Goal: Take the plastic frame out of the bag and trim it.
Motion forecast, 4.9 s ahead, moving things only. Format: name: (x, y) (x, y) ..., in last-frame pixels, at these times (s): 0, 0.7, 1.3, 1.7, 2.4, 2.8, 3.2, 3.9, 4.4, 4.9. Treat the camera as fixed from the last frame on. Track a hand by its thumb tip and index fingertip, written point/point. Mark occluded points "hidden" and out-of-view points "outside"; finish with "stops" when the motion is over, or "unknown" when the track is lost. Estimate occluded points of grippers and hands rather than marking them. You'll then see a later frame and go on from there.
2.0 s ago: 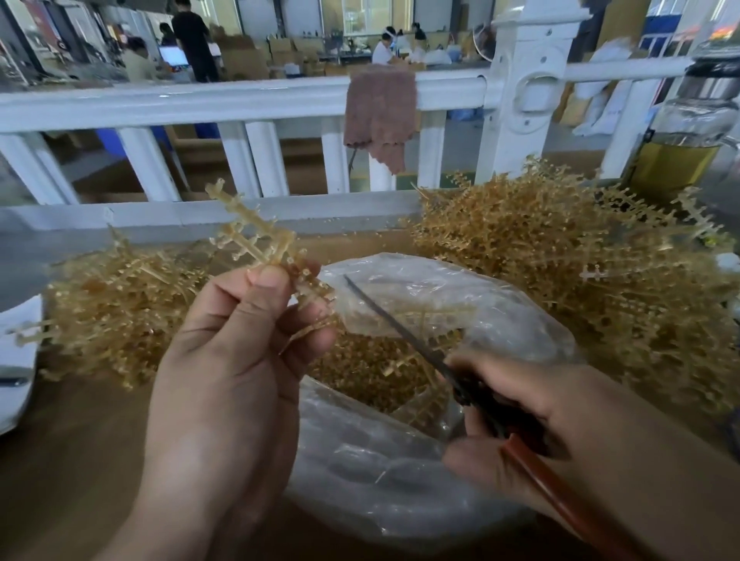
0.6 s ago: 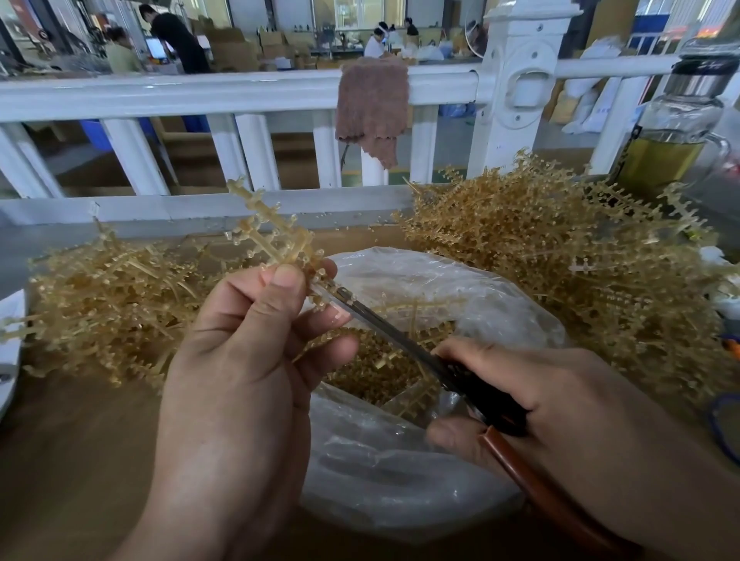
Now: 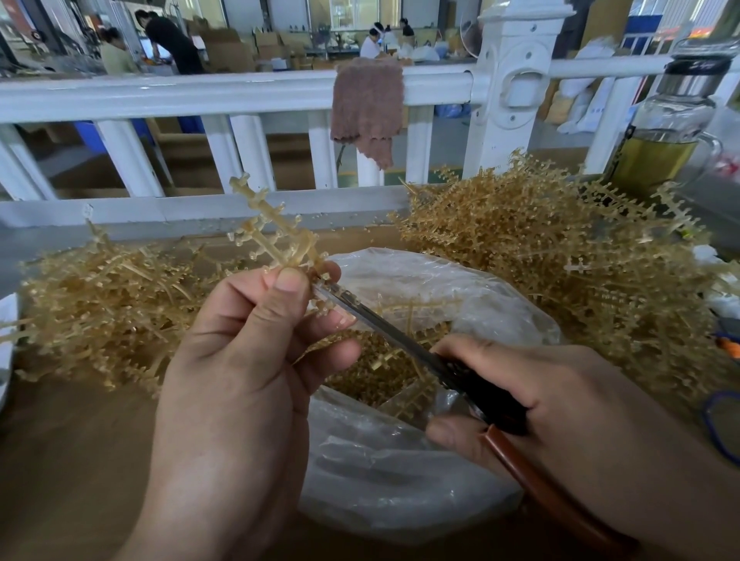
right hand: (434, 444)/(417, 365) (440, 448)/(415, 356) (433, 417)/(423, 367) (435, 411)/(423, 362) (437, 409)/(427, 355) (439, 403)/(423, 362) (444, 399)/(429, 368) (440, 401)/(432, 374) (433, 410)/(430, 362) (438, 399)/(433, 365)

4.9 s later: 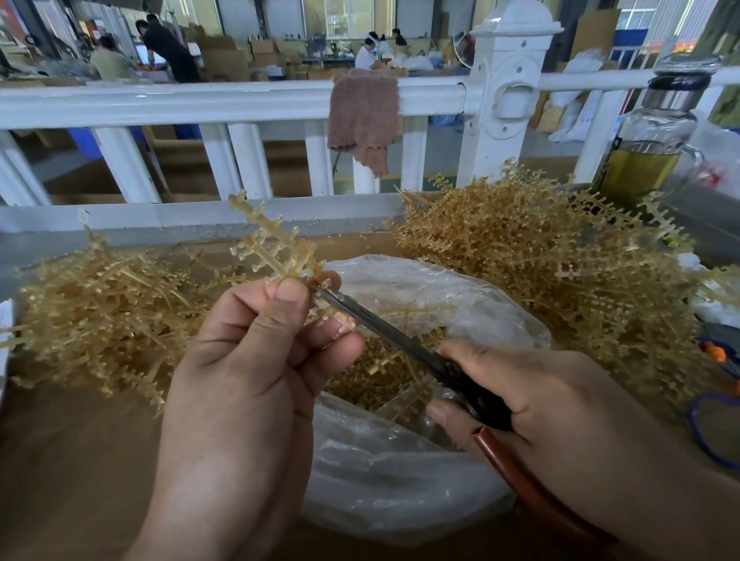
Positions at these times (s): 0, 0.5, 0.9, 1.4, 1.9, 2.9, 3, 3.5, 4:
left hand: (293, 285)/(305, 297) (299, 285)/(309, 293) (300, 289)/(307, 302) (299, 288)/(307, 302) (298, 290)/(305, 303) (309, 293)/(312, 306) stops
right hand: (433, 401)/(428, 369) (434, 400)/(427, 373) (431, 403)/(422, 373) (437, 401)/(424, 376) (429, 416)/(425, 370) (422, 414)/(423, 359) (425, 414)/(424, 354) (430, 407)/(425, 370) (433, 409)/(421, 382)

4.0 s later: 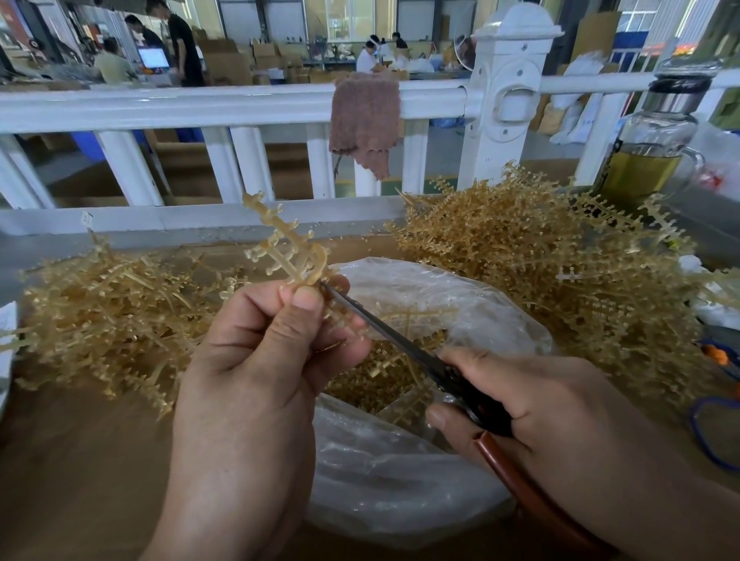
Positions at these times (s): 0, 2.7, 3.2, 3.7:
amber branched plastic frame: (305, 265) (313, 313) (331, 339) (341, 299)
left hand: (315, 294)/(321, 311) (309, 299)/(325, 298) (291, 291)/(297, 316) (304, 301)/(318, 313)

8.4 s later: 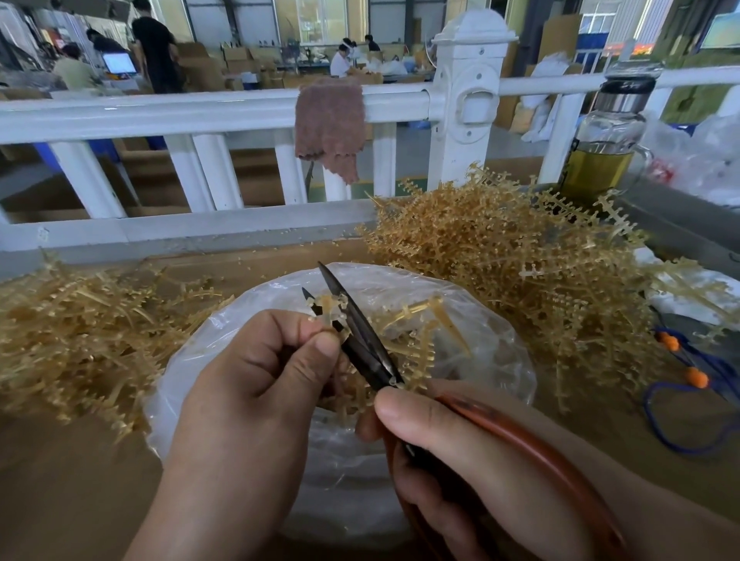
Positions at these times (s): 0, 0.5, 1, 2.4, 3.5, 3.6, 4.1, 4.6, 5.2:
scissors with red-brown handles: hidden hidden hidden hidden (417, 383) (416, 384) (419, 386) (420, 387) (428, 361)
amber branched plastic frame: hidden hidden hidden (234, 286) (251, 292) (251, 293) (255, 292) (254, 289) (281, 336)

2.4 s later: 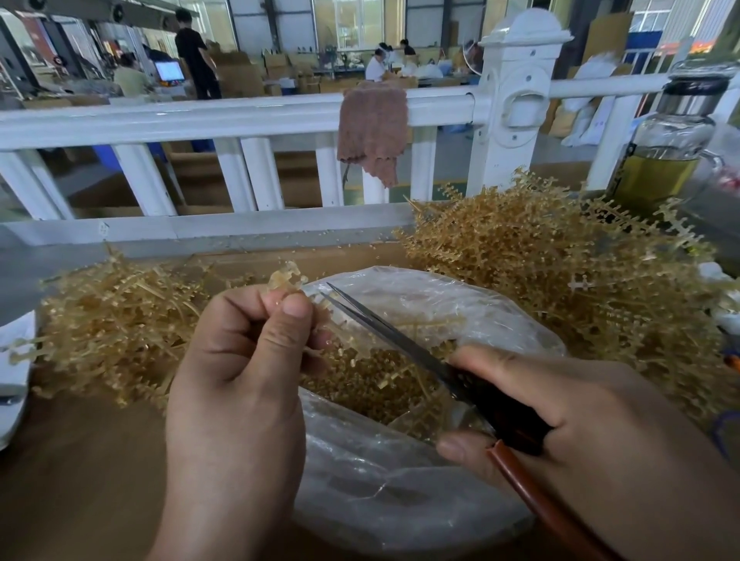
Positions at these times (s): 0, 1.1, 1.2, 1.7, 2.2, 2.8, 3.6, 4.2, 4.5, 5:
scissors with red-brown handles: hidden (473, 396) (472, 396) (476, 399) (475, 400) (488, 374) (471, 390) (469, 388) (468, 388) (465, 393)
amber branched plastic frame: (291, 287) (309, 294) (309, 295) (312, 294) (311, 291) (332, 338) (348, 342) (359, 347) (362, 348) (355, 351)
left hand: (293, 302)/(301, 318) (311, 296)/(332, 317) (313, 302)/(332, 320) (310, 302)/(321, 317) (314, 299)/(326, 321) (308, 307)/(321, 329) (315, 312)/(331, 329) (325, 315)/(341, 330) (328, 318)/(338, 339) (305, 304)/(324, 321)

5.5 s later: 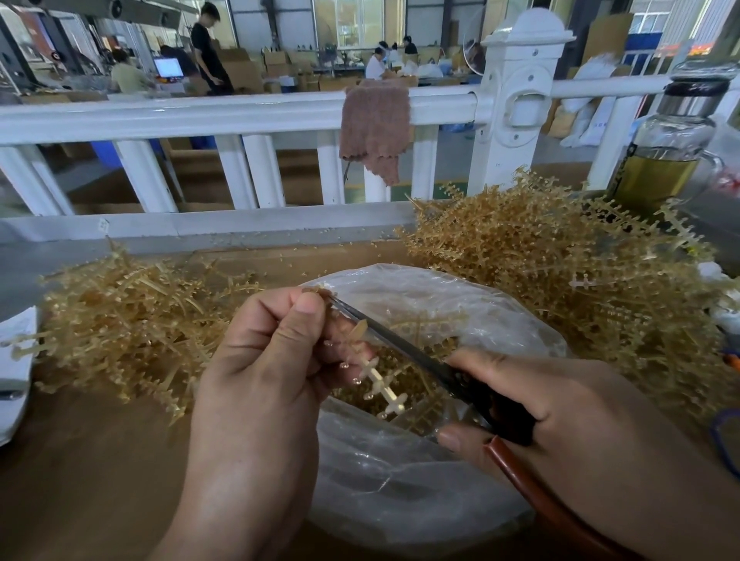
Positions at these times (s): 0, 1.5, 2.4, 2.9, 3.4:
amber branched plastic frame: (358, 350) (363, 353) (373, 357) (356, 355) (363, 360)
left hand: (316, 297)/(330, 320) (308, 300)/(333, 324) (324, 304)/(346, 324) (322, 308)/(334, 321) (332, 310)/(351, 328)
right hand: (441, 447)/(427, 374) (442, 449)/(428, 368) (452, 433)/(433, 371) (440, 451)/(432, 362) (440, 435)/(438, 365)

